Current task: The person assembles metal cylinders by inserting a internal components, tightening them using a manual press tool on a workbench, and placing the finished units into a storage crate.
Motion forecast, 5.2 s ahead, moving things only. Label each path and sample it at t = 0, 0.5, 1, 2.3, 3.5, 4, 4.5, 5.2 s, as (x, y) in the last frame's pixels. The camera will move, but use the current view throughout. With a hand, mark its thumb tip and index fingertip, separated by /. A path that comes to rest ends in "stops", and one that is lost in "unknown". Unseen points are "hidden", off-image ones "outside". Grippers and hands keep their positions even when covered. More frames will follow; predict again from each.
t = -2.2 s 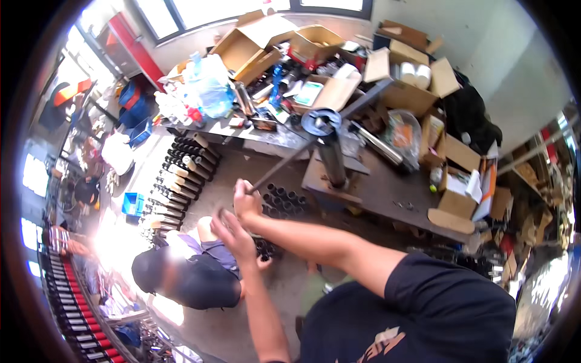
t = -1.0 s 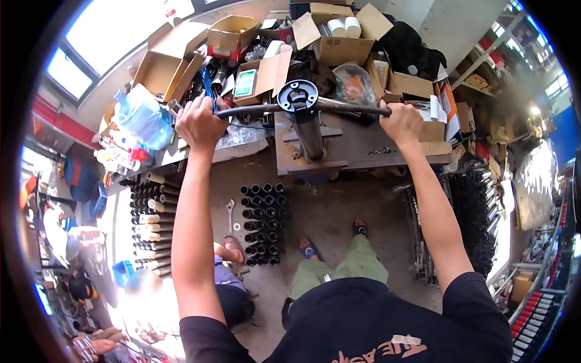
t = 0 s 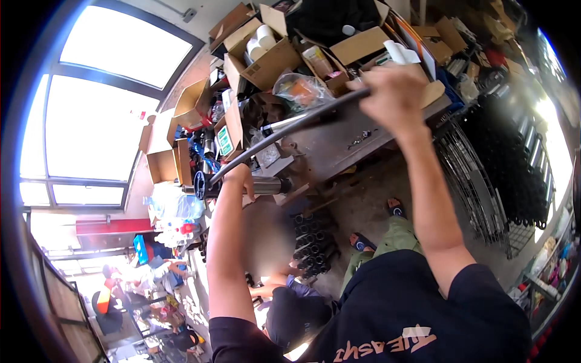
steel cylinder with black end caps: (254, 185) (276, 216) (271, 224) (253, 219) (258, 186) (255, 169) stops
long dark metal rod: (286, 130) (310, 181) (275, 188) (278, 198) (315, 161) (222, 181) (137, 213) (228, 207)
left hand: (251, 202)/(239, 186) (292, 248)/(269, 234) (256, 228)/(287, 210) (245, 242)/(281, 211) (249, 198)/(260, 189) (246, 153)/(232, 155) (253, 168)/(233, 163) (252, 188)/(251, 166)
right hand: (361, 88)/(366, 89) (404, 193)/(412, 198) (370, 166)/(376, 161) (400, 196)/(405, 197) (387, 182)/(398, 188) (394, 161)/(406, 161) (352, 166)/(371, 156) (272, 278)/(279, 288)

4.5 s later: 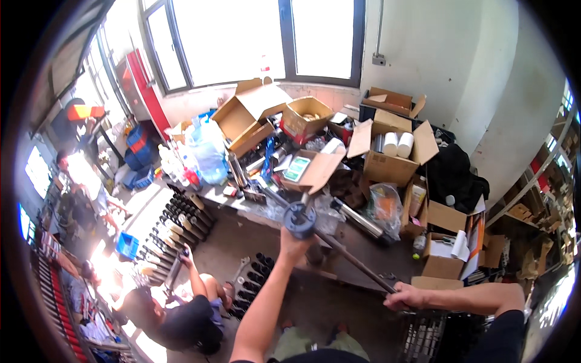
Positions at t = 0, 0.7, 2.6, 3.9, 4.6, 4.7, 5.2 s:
steel cylinder with black end caps: (307, 238) (311, 235) (312, 231) (284, 298) (312, 287) stops
long dark metal rod: (329, 240) (284, 250) (325, 216) (419, 294) (372, 304) (373, 305) (377, 296)
left hand: (317, 236)/(307, 216) (304, 250)/(318, 233) (274, 176)/(263, 172) (284, 292)/(286, 301) (297, 274)/(326, 286) (297, 274)/(325, 285) (298, 281)/(324, 282)
right hand: (385, 302)/(401, 306) (238, 318)/(235, 329) (390, 253)/(406, 247) (386, 333)/(386, 340) (376, 337)/(376, 346) (376, 337)/(375, 347) (382, 337)/(384, 348)

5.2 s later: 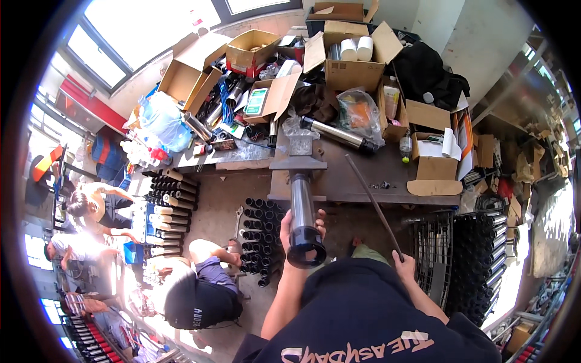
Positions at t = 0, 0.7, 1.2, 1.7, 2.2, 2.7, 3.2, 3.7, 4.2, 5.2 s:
steel cylinder with black end caps: (303, 213) (284, 155) (284, 159) (282, 162) (307, 212) (288, 190) (298, 186) (313, 200) (283, 207) (269, 201)
long dark metal rod: (375, 207) (349, 129) (341, 123) (342, 133) (366, 182) (343, 187) (344, 199) (344, 199) (344, 199) (339, 204)
left hand: (288, 210)/(316, 204) (269, 140)/(285, 141) (270, 153)/(294, 165) (272, 156)/(293, 165) (296, 216)/(316, 199) (303, 235)/(309, 186) (275, 207)/(313, 177) (289, 193)/(323, 195) (250, 207)/(295, 184) (243, 202)/(279, 190)
right hand: (395, 251)/(400, 262) (422, 129)/(428, 135) (414, 98)/(421, 107) (425, 112)/(429, 121) (407, 204)/(408, 214) (360, 211)/(363, 214) (384, 240)/(394, 239) (384, 251)/(389, 252) (383, 251)/(388, 252) (374, 232)/(381, 223)

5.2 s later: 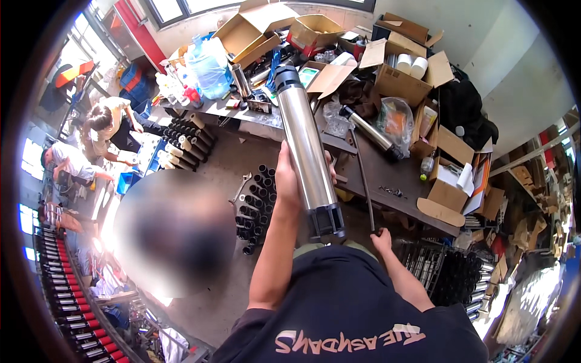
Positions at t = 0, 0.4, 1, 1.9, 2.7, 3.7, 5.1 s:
steel cylinder with black end caps: (307, 152) (313, 155) (318, 183) (325, 132) (334, 160) (337, 146) (309, 146)
long dark metal rod: (364, 181) (364, 165) (389, 187) (377, 119) (412, 168) (363, 184) (363, 184)
left hand: (283, 143)/(321, 145) (292, 145)/(323, 150) (308, 171)/(328, 176) (321, 117)/(333, 122) (324, 137)/(341, 140) (315, 132)/(352, 129) (288, 139)/(325, 144)
right hand: (372, 234)/(381, 228) (363, 209)/(364, 216) (387, 249)/(388, 260) (438, 153)/(437, 163) (451, 210)/(445, 220) (383, 227)/(381, 232) (372, 255)/(374, 259)

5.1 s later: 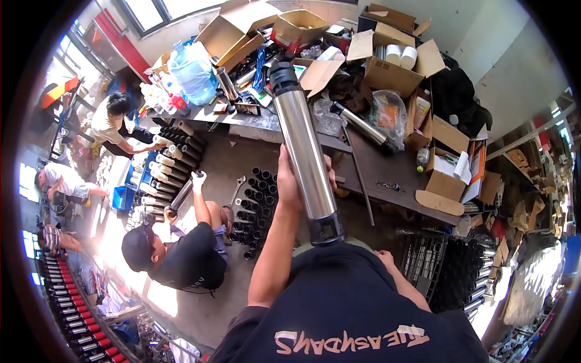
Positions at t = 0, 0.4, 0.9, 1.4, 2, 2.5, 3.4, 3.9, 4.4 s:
steel cylinder with black end caps: (304, 152) (297, 146) (298, 161) (284, 166) (297, 174) (439, 263) hidden hidden hidden
steel cylinder with black end caps: hidden hidden hidden hidden hidden hidden hidden (254, 256) (268, 261)
left hand: (281, 147)/(321, 150) (266, 154)/(299, 145) (276, 158)/(314, 149) (262, 162)/(298, 165) (277, 176)/(310, 186) (425, 254)/(423, 248) (258, 264)/(258, 267) (268, 260)/(258, 260) (265, 268)/(267, 275)
right hand: (373, 250)/(376, 254) (371, 245)/(375, 248) (368, 253)/(372, 256) (368, 249)/(372, 251) (369, 254)/(368, 253) (430, 266)/(421, 264) (408, 272)/(412, 271) (389, 223)/(397, 215) (386, 202)/(387, 210)

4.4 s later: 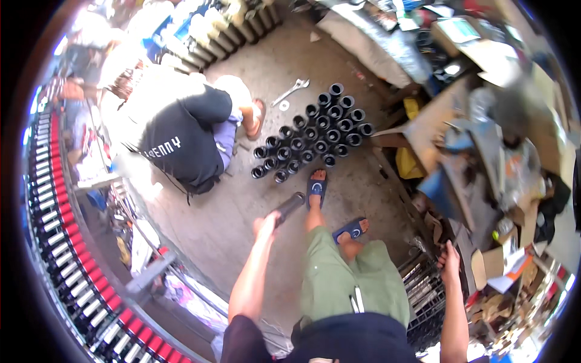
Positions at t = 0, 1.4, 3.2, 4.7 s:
long dark metal rod: hidden (487, 269) (548, 165) (541, 121)
steel cylinder with black end caps: (285, 211) (529, 203) stops
left hand: (277, 218)/(273, 226) (530, 221)/(542, 191) (532, 77)/(530, 66) (534, 154)/(516, 146)
right hand: (449, 242)/(444, 250) (428, 321)/(420, 326) (563, 224)/(554, 229) unknown

